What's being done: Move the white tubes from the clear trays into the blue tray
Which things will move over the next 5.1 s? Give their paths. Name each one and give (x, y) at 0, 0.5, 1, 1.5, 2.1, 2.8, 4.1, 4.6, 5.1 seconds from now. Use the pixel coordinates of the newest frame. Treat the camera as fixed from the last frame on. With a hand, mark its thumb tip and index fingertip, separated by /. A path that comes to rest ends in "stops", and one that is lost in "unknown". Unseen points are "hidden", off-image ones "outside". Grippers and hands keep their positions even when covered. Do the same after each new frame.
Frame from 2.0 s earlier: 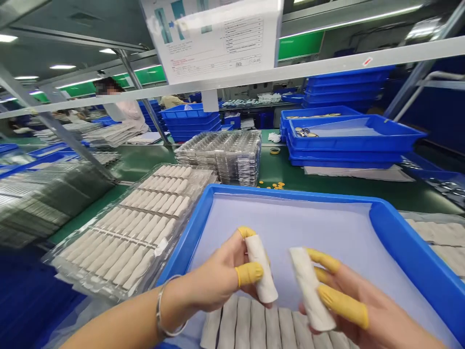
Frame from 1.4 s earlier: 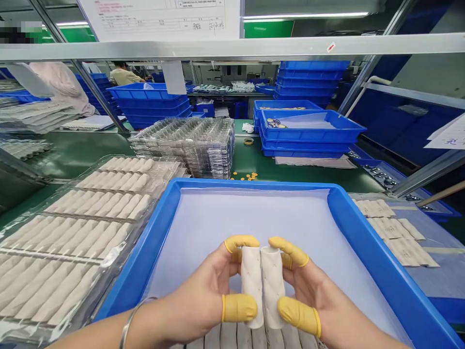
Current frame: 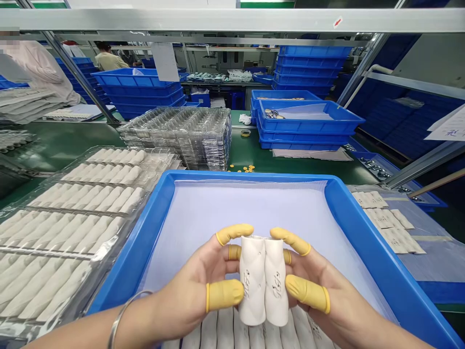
white quilted tube: (252, 280) (252, 278) (251, 277) (250, 276) (252, 278) (249, 275) (252, 261) (252, 272) (255, 282)
white quilted tube: (275, 282) (274, 279) (273, 283) (274, 279) (273, 282) (272, 284) (291, 274) (273, 282) (277, 288)
left hand: (247, 289)/(250, 233) (249, 279)/(253, 228) (248, 280)/(251, 232) (245, 266)/(251, 230) (247, 268)/(253, 232) (252, 271)/(261, 245) (256, 272)/(236, 266) (252, 285)/(246, 233) (254, 295)/(252, 237)
right hand: (286, 272)/(272, 235) (281, 270)/(269, 233) (287, 280)/(271, 235) (288, 271)/(276, 232) (285, 269)/(272, 234) (279, 277)/(266, 239) (298, 279)/(308, 269) (269, 297)/(266, 240) (289, 295)/(271, 235)

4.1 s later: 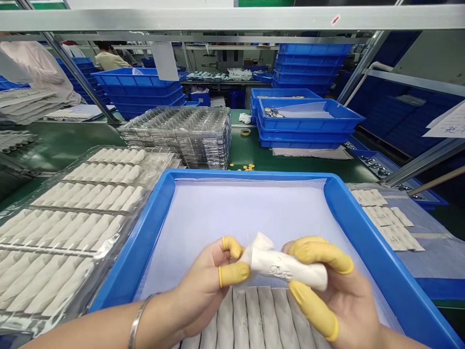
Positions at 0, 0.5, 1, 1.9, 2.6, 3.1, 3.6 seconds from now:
white quilted tube: (251, 257) (251, 267) (254, 276) (248, 272) (252, 274) (249, 275) (246, 272)
white quilted tube: (288, 269) (271, 277) (275, 282) (272, 272) (273, 273) (271, 275) (268, 275)
left hand: (254, 267)/(235, 262) (250, 279)/(245, 230) (252, 289)/(250, 234) (251, 282)/(252, 231) (246, 275)/(249, 227) (250, 288)/(250, 234) (251, 273)/(255, 238)
right hand: (295, 274)/(304, 263) (267, 291)/(264, 236) (285, 288)/(270, 231) (287, 275)/(273, 229) (283, 267)/(274, 227) (284, 280)/(270, 232) (277, 270)/(265, 235)

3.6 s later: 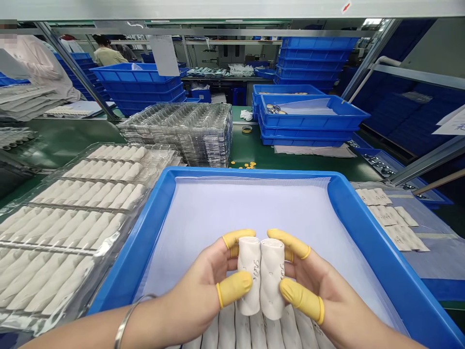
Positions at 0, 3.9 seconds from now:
left hand: (255, 277)/(259, 239) (162, 175)/(161, 164)

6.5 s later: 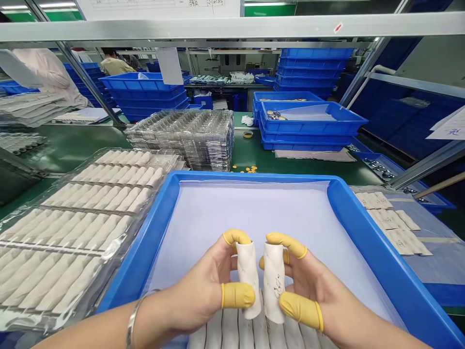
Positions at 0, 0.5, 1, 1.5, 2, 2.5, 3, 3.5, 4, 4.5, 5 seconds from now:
left hand: (260, 300)/(249, 253) (255, 290)/(257, 243) (254, 281)/(258, 234) (249, 260)/(259, 231) (247, 257)/(258, 231) (252, 268)/(259, 231) (257, 291)/(260, 233) (253, 283)/(260, 234) (253, 283)/(256, 236) (250, 270)/(256, 233) (250, 271)/(253, 228)
right hand: (283, 292)/(269, 239) (286, 291)/(271, 239) (286, 286)/(272, 233) (289, 274)/(272, 228) (287, 273)/(268, 228) (289, 275)/(269, 230) (289, 280)/(270, 232) (288, 280)/(272, 232) (293, 289)/(277, 237) (290, 273)/(280, 230) (296, 275)/(280, 232)

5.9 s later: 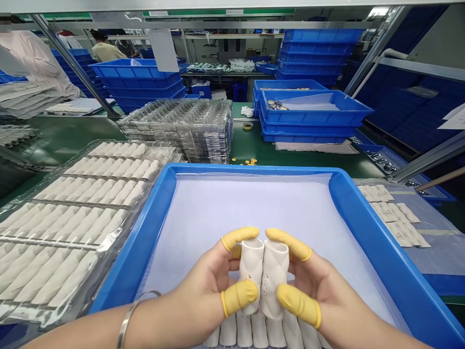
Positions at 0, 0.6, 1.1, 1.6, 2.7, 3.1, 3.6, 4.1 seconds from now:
white quilted tube: (251, 276) (255, 279) (240, 242) (249, 269) (250, 277) (250, 274) (254, 274) (248, 264)
white quilted tube: (274, 279) (284, 286) (298, 255) (271, 268) (273, 277) (274, 272) (276, 274) (273, 271)
left hand: (252, 284)/(257, 235) (252, 290)/(274, 263) (245, 254)/(233, 244) (255, 289)/(247, 221) (248, 292)/(253, 230) (245, 272)/(252, 225) (247, 273)/(252, 226) (250, 281)/(261, 246)
right hand: (282, 279)/(269, 233) (279, 289)/(271, 267) (301, 264)/(318, 259) (285, 281)/(276, 233) (288, 287)/(273, 231) (294, 274)/(280, 228) (290, 266)/(276, 225) (269, 282)/(262, 256)

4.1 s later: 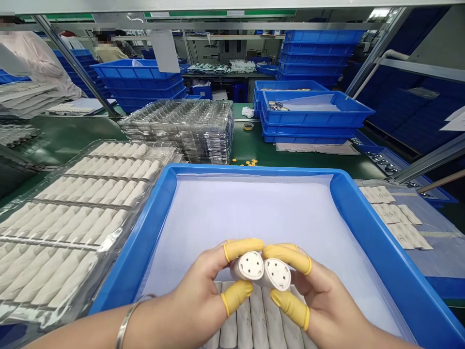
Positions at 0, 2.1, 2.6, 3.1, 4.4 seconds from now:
white quilted tube: hidden hidden hidden (193, 305) (265, 295)
left hand: (251, 283)/(262, 248) (157, 135)/(152, 131) unknown

